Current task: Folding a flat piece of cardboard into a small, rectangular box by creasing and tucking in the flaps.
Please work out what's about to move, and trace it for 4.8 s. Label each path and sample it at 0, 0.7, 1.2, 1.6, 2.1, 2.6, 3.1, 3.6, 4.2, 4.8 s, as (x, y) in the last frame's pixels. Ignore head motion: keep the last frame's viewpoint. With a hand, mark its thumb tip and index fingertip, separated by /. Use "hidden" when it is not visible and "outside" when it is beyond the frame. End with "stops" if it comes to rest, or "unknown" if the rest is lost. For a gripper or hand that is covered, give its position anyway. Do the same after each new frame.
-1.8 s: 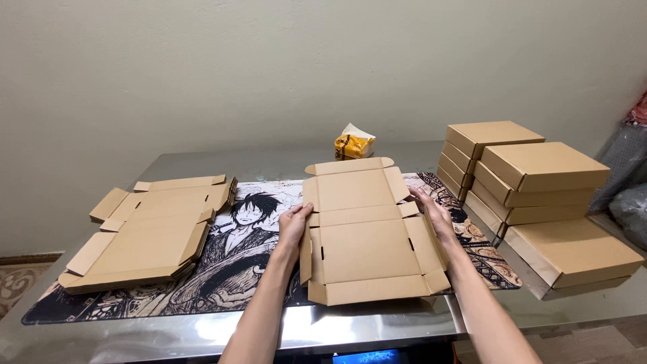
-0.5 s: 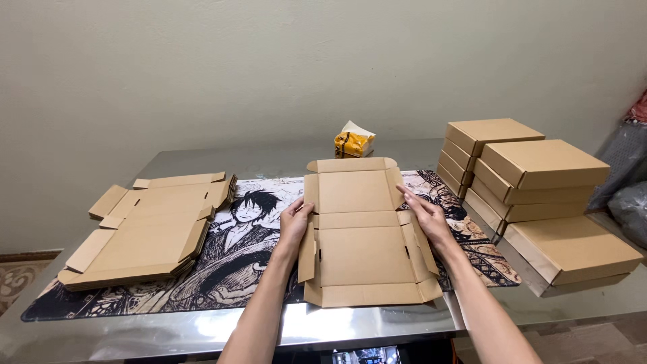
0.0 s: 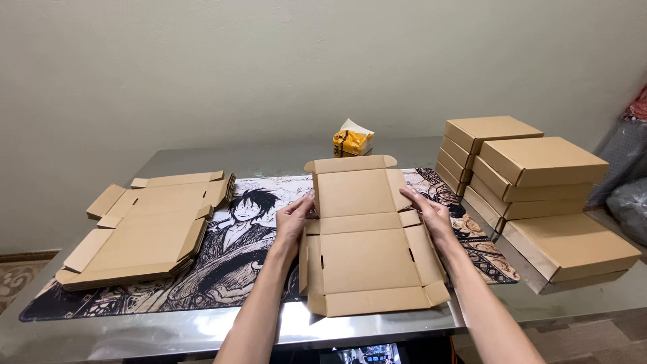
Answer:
brown cardboard mailer box: (364, 236) (368, 252) (370, 264) (369, 262) (371, 265) (369, 269) (369, 272) (349, 222) (369, 229) (355, 215)
left hand: (314, 193)/(310, 193) (316, 203)/(312, 191) (325, 204)/(314, 197) (320, 207)/(315, 186) (320, 212)/(327, 189) (315, 209)/(314, 198) (320, 216)/(321, 201) (279, 211)/(278, 197) (324, 210)/(344, 200) (304, 204)/(311, 216)
right hand: (411, 189)/(406, 187) (410, 201)/(418, 184) (405, 205)/(408, 186) (406, 208)/(395, 184) (410, 208)/(404, 189) (399, 210)/(398, 188) (398, 211)/(397, 195) (437, 194)/(429, 188) (358, 229)/(354, 223) (378, 222)/(395, 205)

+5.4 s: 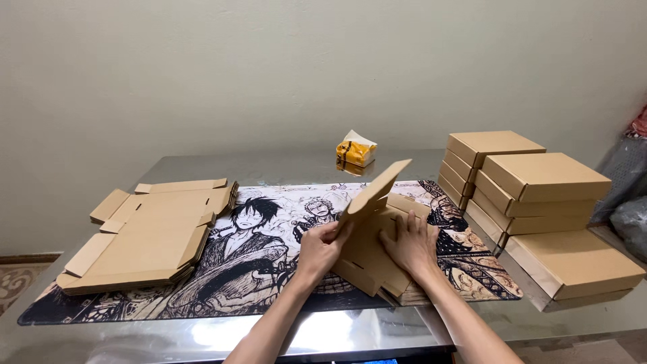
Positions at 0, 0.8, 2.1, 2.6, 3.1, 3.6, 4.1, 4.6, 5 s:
brown cardboard mailer box: (376, 235) (329, 199) (362, 194) (366, 194) (372, 191) (370, 190) (364, 184) (382, 175) (360, 184)
left hand: (353, 228)/(353, 224) (309, 220)/(294, 218) (343, 212)/(346, 222) (353, 211)/(353, 227) (358, 216)/(360, 219) (353, 209)/(358, 216) (343, 205)/(348, 212) (353, 213)/(346, 196) (365, 224)/(352, 232)
right hand: (381, 232)/(397, 216) (408, 213)/(416, 205) (374, 216)/(396, 193) (379, 216)/(404, 190) (388, 213)/(409, 188) (384, 213)/(406, 188) (397, 201)/(399, 192) (385, 220)/(399, 197) (375, 229)/(382, 208)

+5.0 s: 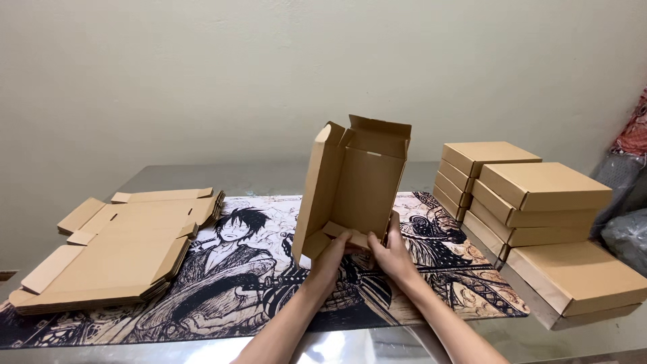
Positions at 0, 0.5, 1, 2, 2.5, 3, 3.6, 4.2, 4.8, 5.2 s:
brown cardboard mailer box: (354, 185) (346, 188) (342, 186) (352, 172) (350, 170) (354, 174) (366, 189) (370, 193) (369, 222) (369, 223)
left hand: (360, 227)/(345, 238) (355, 231)/(344, 242) (344, 229)/(335, 241) (336, 210)/(330, 212) (329, 207)/(333, 214) (329, 206)/(331, 218) (327, 207)/(328, 221) (328, 209)/(325, 218) (325, 222)/(324, 218) (327, 224)/(323, 218)
right hand: (371, 235)/(378, 212) (343, 247)/(367, 214) (343, 243)/(363, 213) (358, 228)/(367, 216) (362, 226)/(367, 215) (361, 227)/(367, 218) (392, 220)/(388, 209) (402, 231)/(396, 219) (403, 243)/(395, 230) (402, 240)/(389, 234)

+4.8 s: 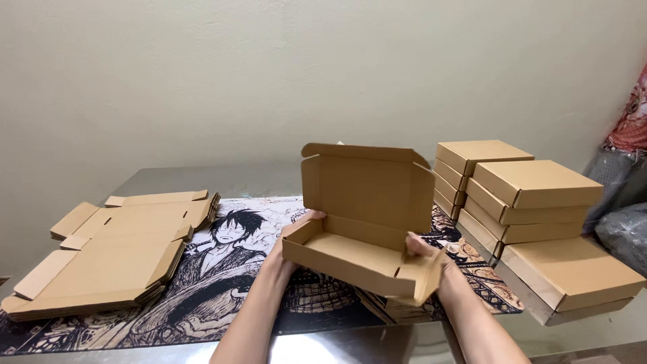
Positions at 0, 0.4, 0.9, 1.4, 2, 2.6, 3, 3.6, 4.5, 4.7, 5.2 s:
brown cardboard mailer box: (364, 222) (364, 224) (382, 190) (380, 194) (382, 187) (379, 187) (384, 185) (389, 208) (387, 196) (372, 188) (361, 185)
left hand: (321, 223)/(320, 219) (322, 225)/(319, 219) (320, 196)/(327, 204) (348, 224)/(336, 200) (359, 238)/(357, 222) (358, 225)/(353, 228) (377, 248)/(367, 233) (379, 262)/(371, 250) (372, 249)/(363, 253) (370, 249)/(368, 253) (374, 243)/(371, 242)
right hand: (398, 243)/(391, 230) (397, 240)/(384, 234) (392, 217)/(387, 213) (393, 218)/(396, 213) (401, 209)/(396, 209) (401, 209)/(397, 204) (395, 221)/(401, 213) (357, 218)/(371, 232) (382, 224)/(378, 221) (379, 225)/(377, 217) (377, 221)/(374, 216)

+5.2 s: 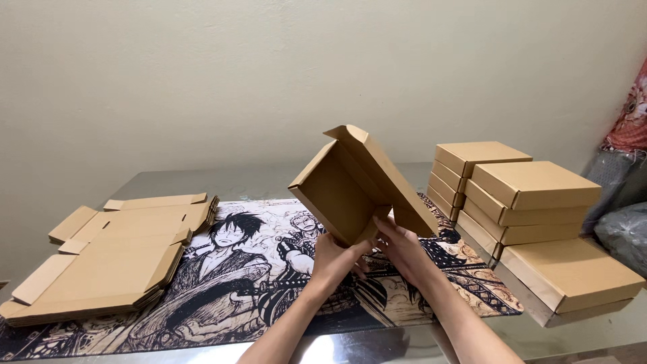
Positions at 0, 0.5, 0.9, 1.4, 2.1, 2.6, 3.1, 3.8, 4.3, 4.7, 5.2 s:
brown cardboard mailer box: (360, 186) (367, 186) (372, 190) (372, 193) (365, 187) (367, 193) (371, 197) (369, 201) (363, 209) (362, 226) (360, 227)
left hand: (374, 244)/(371, 242) (372, 229)/(354, 221) (334, 206)/(316, 198) (338, 223)/(324, 196) (336, 212)/(318, 202) (331, 204)/(330, 205) (341, 212)/(335, 211) (339, 209)/(318, 210) (334, 206)/(325, 212) (343, 205)/(328, 208) (338, 206)/(321, 203)
right hand: (376, 222)/(373, 217) (391, 206)/(387, 206) (404, 206)/(401, 214) (408, 204)/(404, 210) (419, 204)/(406, 198) (416, 205)/(407, 200) (420, 208)/(409, 204) (419, 210)/(409, 208) (410, 210)/(399, 210) (410, 213)/(408, 208) (402, 207)/(403, 200)

